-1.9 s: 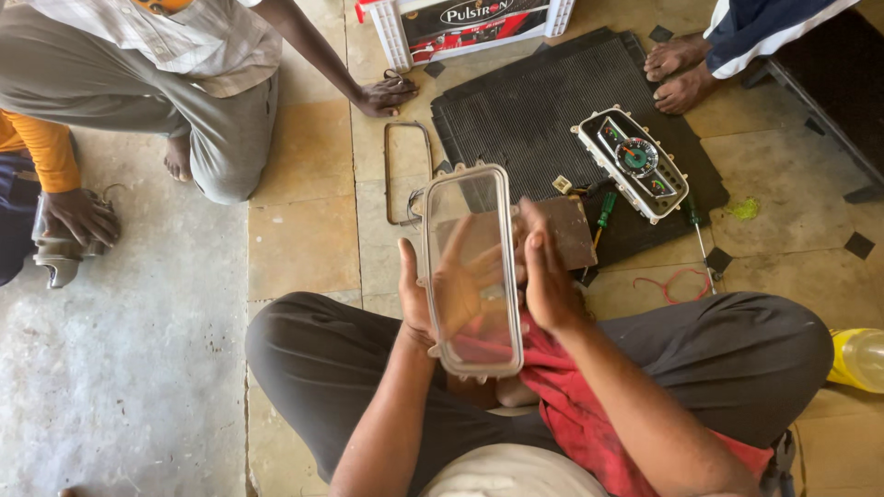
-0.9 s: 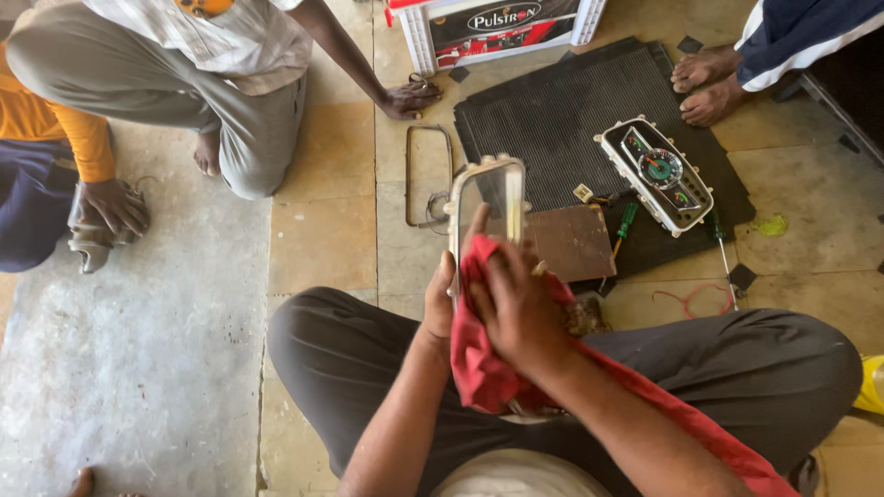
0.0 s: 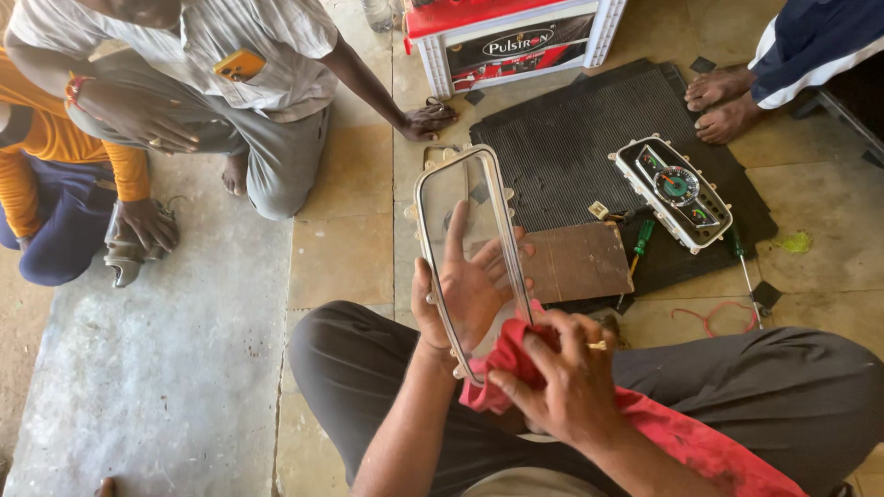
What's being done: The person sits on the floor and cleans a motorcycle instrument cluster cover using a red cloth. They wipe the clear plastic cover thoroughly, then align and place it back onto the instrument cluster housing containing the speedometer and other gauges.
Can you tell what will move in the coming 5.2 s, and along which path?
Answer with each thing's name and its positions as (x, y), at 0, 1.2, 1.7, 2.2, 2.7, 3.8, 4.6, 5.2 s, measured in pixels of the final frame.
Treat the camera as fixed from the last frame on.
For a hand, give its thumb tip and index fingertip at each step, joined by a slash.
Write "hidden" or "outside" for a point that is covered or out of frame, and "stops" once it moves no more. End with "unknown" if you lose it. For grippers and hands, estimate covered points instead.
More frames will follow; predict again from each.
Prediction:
clear plastic instrument cluster cover: (474, 262) (477, 264) (479, 265) (479, 270) (439, 274) (500, 289) (497, 296) (340, 263)
red cloth: (580, 400) (520, 416) (536, 415) (574, 422) (620, 433) hidden hidden hidden
left hand: (414, 268)/(463, 205) (390, 250)/(474, 189) (390, 257)/(475, 190) (396, 260)/(486, 199) (371, 267)/(437, 210) (418, 264)/(526, 225) (414, 265)/(532, 234) (278, 265)/(343, 213)
right hand: (490, 386)/(517, 350) (524, 411)/(485, 340) (528, 412)/(495, 348) (530, 443)/(488, 365) (651, 468)/(633, 410) (678, 360)/(694, 357) (616, 365)/(624, 348) (631, 307)/(631, 276)

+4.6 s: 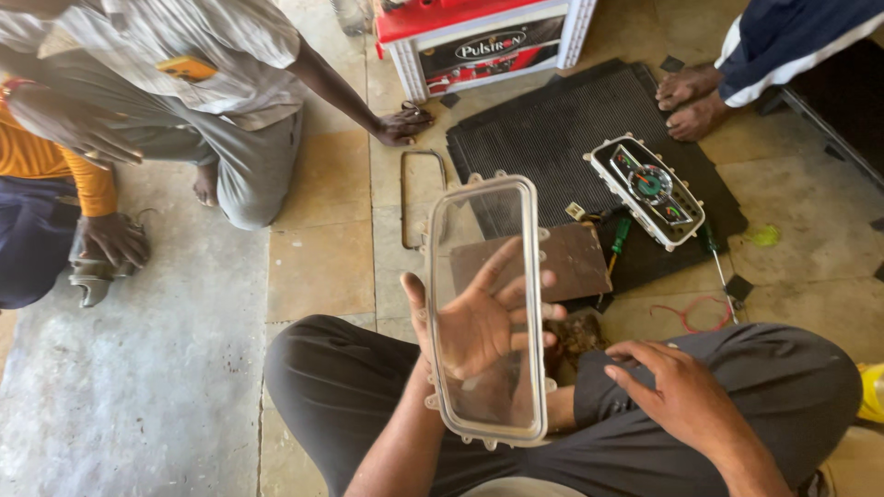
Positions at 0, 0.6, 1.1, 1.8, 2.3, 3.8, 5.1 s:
clear plastic instrument cluster cover: (486, 308) (320, 278) (319, 256) (334, 244) (336, 247) (313, 270) (365, 274)
instrument cluster with gauges: (646, 189) (646, 189) (630, 187) (626, 184) (645, 171) (529, 271) (523, 261)
left hand: (398, 279)/(520, 241) (252, 286)/(322, 223) (278, 251)/(317, 211) (284, 225)/(329, 207) (270, 238)/(333, 204) (237, 292)/(320, 218) (295, 266)/(377, 226)
right hand: (607, 371)/(614, 352) (619, 308)/(619, 277) (616, 232)/(678, 171) (614, 219)/(652, 155) (631, 202)/(679, 124) (514, 258)/(567, 263) (598, 208)/(586, 215)

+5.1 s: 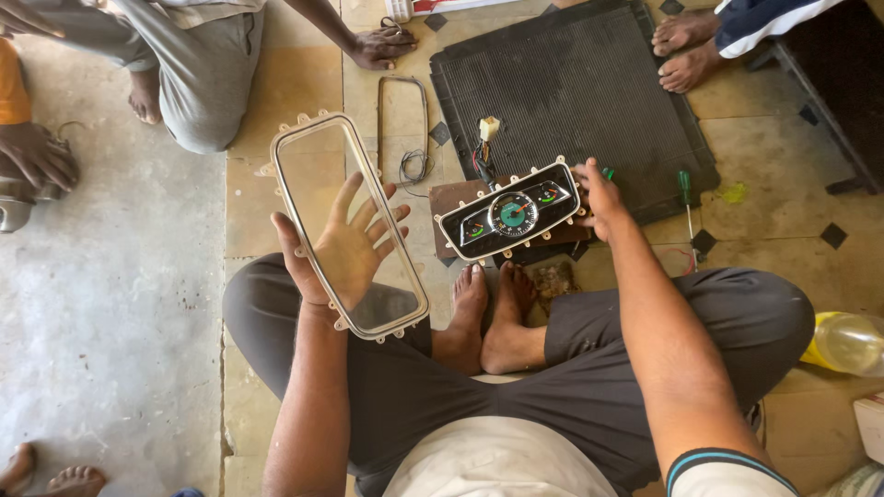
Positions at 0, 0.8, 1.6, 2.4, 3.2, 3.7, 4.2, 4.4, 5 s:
clear plastic instrument cluster cover: (348, 225) (353, 218) (333, 220) (334, 229) (326, 219) (363, 226) (436, 251) (458, 255) (468, 277)
left hand: (269, 215)/(361, 172) (281, 210)/(365, 169) (258, 224)/(350, 168) (257, 232)/(347, 175) (245, 222)/(333, 169) (294, 215)/(380, 177) (359, 227)/(448, 192) (384, 235)/(463, 191) (400, 256)/(454, 201)
right hand: (591, 161)/(576, 168) (582, 197)/(606, 220) (496, 187)/(570, 215) (490, 190)/(565, 209) (516, 251)/(473, 172) (515, 253)/(475, 178) (517, 272)/(494, 277) (539, 288)/(467, 309) (549, 299)/(452, 309)

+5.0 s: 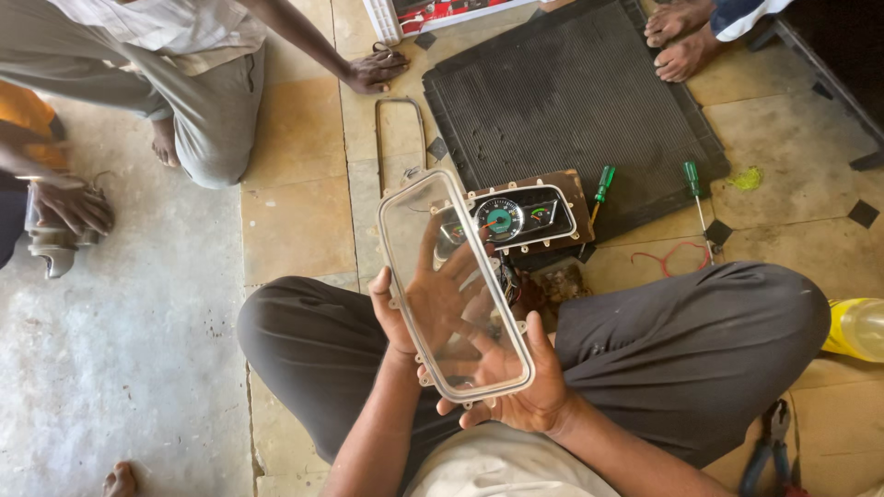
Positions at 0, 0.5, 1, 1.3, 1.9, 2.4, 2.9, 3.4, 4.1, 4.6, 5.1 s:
clear plastic instrument cluster cover: (454, 286) (476, 287) (484, 290) (493, 256) (537, 255) (546, 256) (538, 268) (549, 276) (525, 279) (520, 294) (524, 296)
left hand: (383, 269)/(438, 211) (358, 259)/(385, 214) (402, 240)/(397, 224) (404, 244)/(397, 234) (421, 261)/(404, 258) (416, 261)/(402, 253) (405, 251)/(407, 236) (403, 248)/(410, 246) (394, 256)/(401, 250) (389, 276)/(390, 265) (388, 279)/(393, 268)
right hand: (539, 305)/(442, 318) (563, 309)/(471, 320) (577, 286)/(511, 323) (592, 278)/(564, 274) (634, 271)/(620, 245) (648, 269)/(633, 248) (645, 273)/(629, 255) (669, 261)/(645, 260) (651, 260)/(628, 254) (634, 275)/(639, 263) (640, 288)/(656, 274)

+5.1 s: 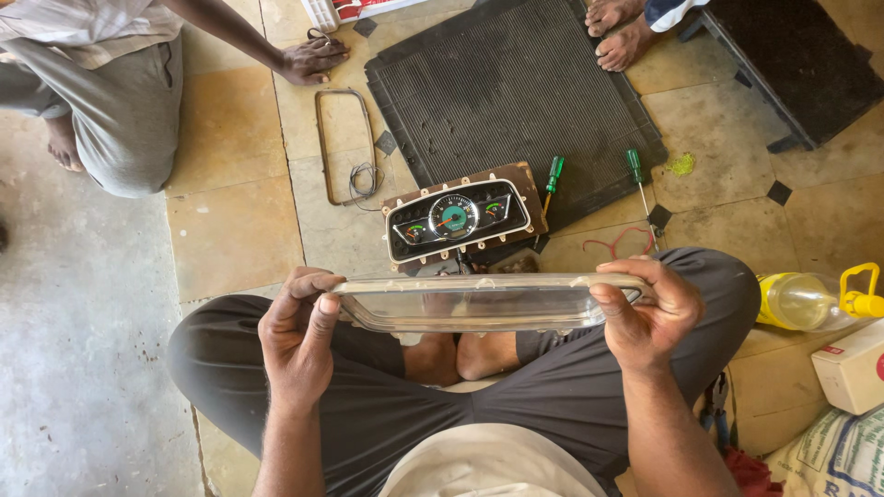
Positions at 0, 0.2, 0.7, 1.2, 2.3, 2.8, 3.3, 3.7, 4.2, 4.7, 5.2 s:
clear plastic instrument cluster cover: (481, 302) (483, 296) (474, 284) (483, 270) (476, 325) (479, 307) (457, 223) (452, 193) (446, 177) (453, 213) (457, 217)
left hand: (335, 297)/(340, 283) (336, 293)/(340, 274) (365, 265)/(372, 261) (367, 262)/(372, 251) (356, 317)/(369, 309) (380, 315)/(386, 301) (360, 244)/(358, 229) (364, 220)/(363, 207) (338, 213)/(353, 197) (376, 245)/(366, 224) (384, 247)/(379, 230)
right hand: (594, 286)/(608, 268) (596, 273)/(604, 263) (569, 264)/(559, 242) (571, 249)/(566, 231) (556, 301)/(552, 280) (562, 289)/(557, 271) (547, 203)/(548, 192) (530, 165)/(533, 154) (539, 164)/(535, 153) (531, 207)/(529, 195) (530, 212)/(527, 202)

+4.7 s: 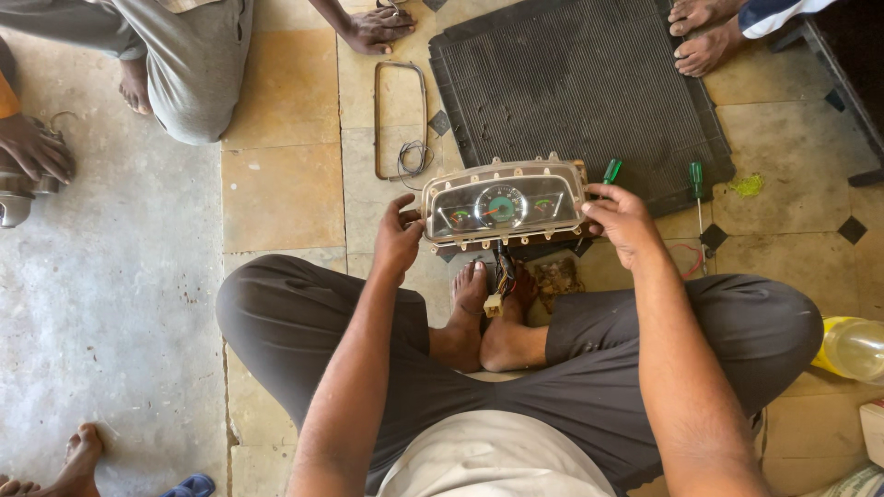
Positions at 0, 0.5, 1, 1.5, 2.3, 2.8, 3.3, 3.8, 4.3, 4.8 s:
left hand: (421, 223)/(413, 200) (427, 225)/(423, 208) stops

